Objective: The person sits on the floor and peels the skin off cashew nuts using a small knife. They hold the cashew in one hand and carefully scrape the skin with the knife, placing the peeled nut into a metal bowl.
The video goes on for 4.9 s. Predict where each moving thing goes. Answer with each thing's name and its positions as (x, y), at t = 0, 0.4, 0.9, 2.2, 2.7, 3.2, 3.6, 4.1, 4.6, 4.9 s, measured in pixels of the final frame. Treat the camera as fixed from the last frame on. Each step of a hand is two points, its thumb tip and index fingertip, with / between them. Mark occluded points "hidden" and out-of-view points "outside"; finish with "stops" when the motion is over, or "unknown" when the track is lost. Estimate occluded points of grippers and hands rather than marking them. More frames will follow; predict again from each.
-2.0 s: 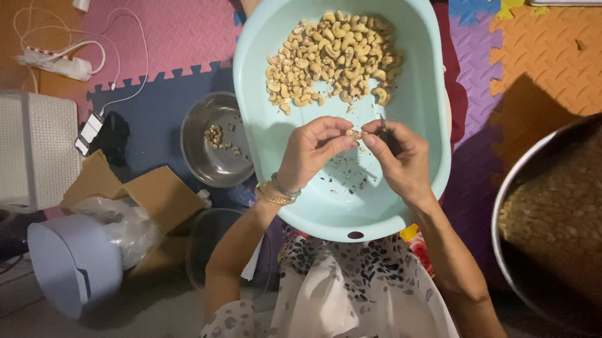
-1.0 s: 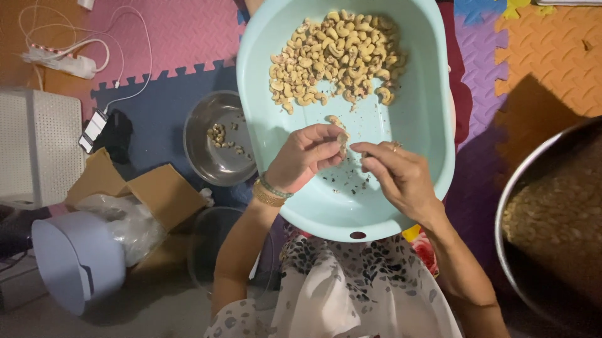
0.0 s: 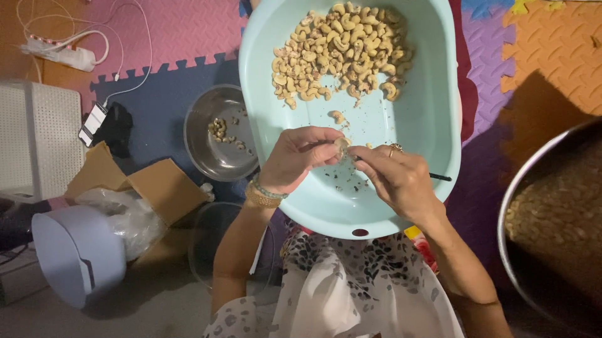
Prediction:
small black-handled knife: (395, 165) (396, 166) (399, 164) (396, 159) (385, 155) (378, 145) (375, 157) (382, 160) stops
cashew nut: (340, 147) (339, 143) (340, 144) (339, 145) (335, 146) (347, 147) (344, 141) (329, 138) stops
left hand: (332, 148)/(338, 135) (330, 145)/(337, 133) (331, 146)/(337, 134) (334, 150)/(335, 138) (329, 148)/(331, 136) (343, 156)/(344, 145) (339, 151)/(343, 140) (324, 152)/(325, 141) (326, 153)/(325, 142) (328, 155)/(327, 145)
right hand: (360, 161)/(352, 153) (363, 161)/(355, 152) (362, 156)/(355, 147) (365, 145)/(356, 139) (365, 150)/(364, 136) (358, 147)/(359, 153) (352, 146)/(352, 153) (353, 154)/(346, 142) (353, 153)/(347, 143) (358, 150)/(349, 142)

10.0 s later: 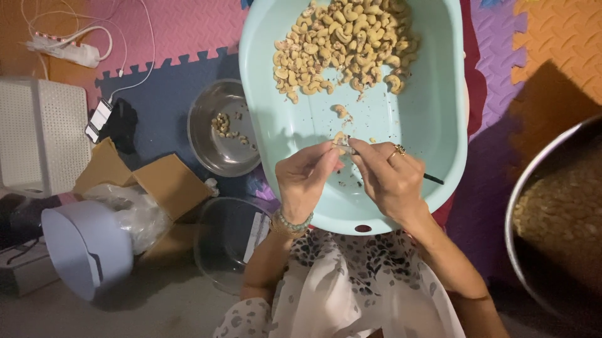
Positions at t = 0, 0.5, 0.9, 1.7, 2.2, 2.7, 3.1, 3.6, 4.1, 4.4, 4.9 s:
left hand: (336, 155)/(333, 145) (337, 158)/(336, 146) (331, 155)/(331, 146) (339, 161)/(337, 153) (333, 157)/(332, 148) (332, 156)/(332, 146) (331, 157)/(331, 149) (328, 163)/(331, 161) (337, 163)/(337, 154) stops
right hand: (358, 152)/(352, 144) (357, 148)/(353, 139) (360, 153)/(354, 146) (362, 147)/(356, 138) (359, 155)/(352, 148) (357, 155)/(351, 148) (357, 151)/(350, 145) (359, 144)/(351, 138) (349, 161)/(347, 151) (362, 161)/(354, 153) (360, 160)/(353, 153)

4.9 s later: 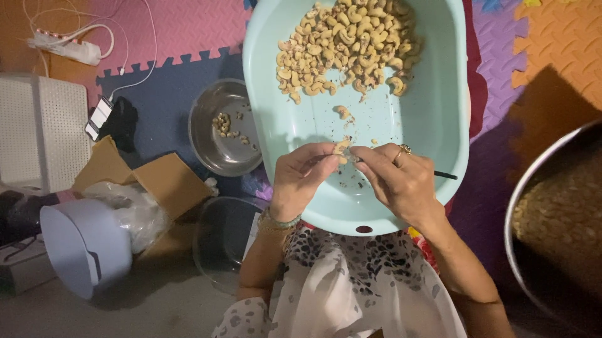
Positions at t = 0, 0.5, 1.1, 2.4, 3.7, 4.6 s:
right hand: (363, 160)/(356, 153) (367, 155)/(361, 148) (363, 157)/(358, 150) (361, 149)/(354, 141) (354, 167)/(347, 162) (363, 159)/(354, 154)

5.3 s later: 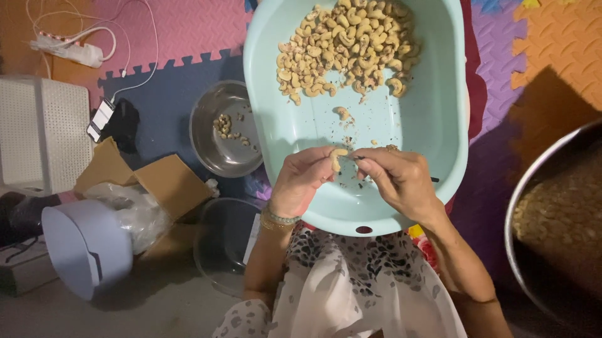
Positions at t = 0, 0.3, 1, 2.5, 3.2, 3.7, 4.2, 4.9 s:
left hand: (331, 163)/(338, 155) (325, 166)/(333, 156) (327, 158)/(336, 153) (332, 155)/(338, 139) (333, 157)/(340, 145) (329, 155)/(337, 141) (328, 154)/(335, 139) (326, 161)/(328, 145)
right hand: (365, 160)/(352, 154) (362, 163)/(346, 157) (367, 163)/(349, 156) (359, 154)/(351, 149) (361, 158)/(350, 152) (355, 158)/(351, 151) (358, 150)/(351, 148) (356, 141)/(356, 136)

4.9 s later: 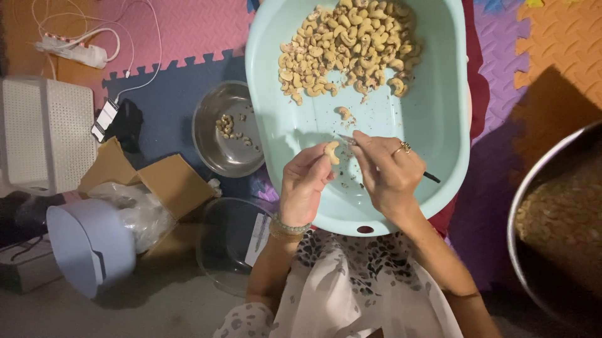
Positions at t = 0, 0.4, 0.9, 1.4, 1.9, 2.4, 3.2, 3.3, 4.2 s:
small black-handled knife: (388, 158) (390, 150) (371, 163) (379, 166) (384, 160) (379, 163) (381, 164) (383, 161) (394, 151)
cashew nut: (331, 152) (250, 147) (319, 148) (330, 148) (333, 152) (331, 151) (334, 154) (335, 158) hidden
left hand: (327, 161)/(328, 145) (250, 152)/(248, 142) (313, 153)/(320, 137) (325, 155)/(328, 141) (328, 162)/(329, 147) (326, 160)/(328, 146) (329, 161)/(331, 148) (330, 167)/(332, 153) (301, 90)/(294, 84)
right hand: (356, 141)/(355, 137) (377, 136)/(371, 127) (344, 158)/(341, 149) (351, 156)/(347, 147) (354, 145)/(354, 138) (347, 155)/(346, 147) (349, 155)/(349, 148) (354, 151)/(353, 144) (382, 141)/(378, 131)

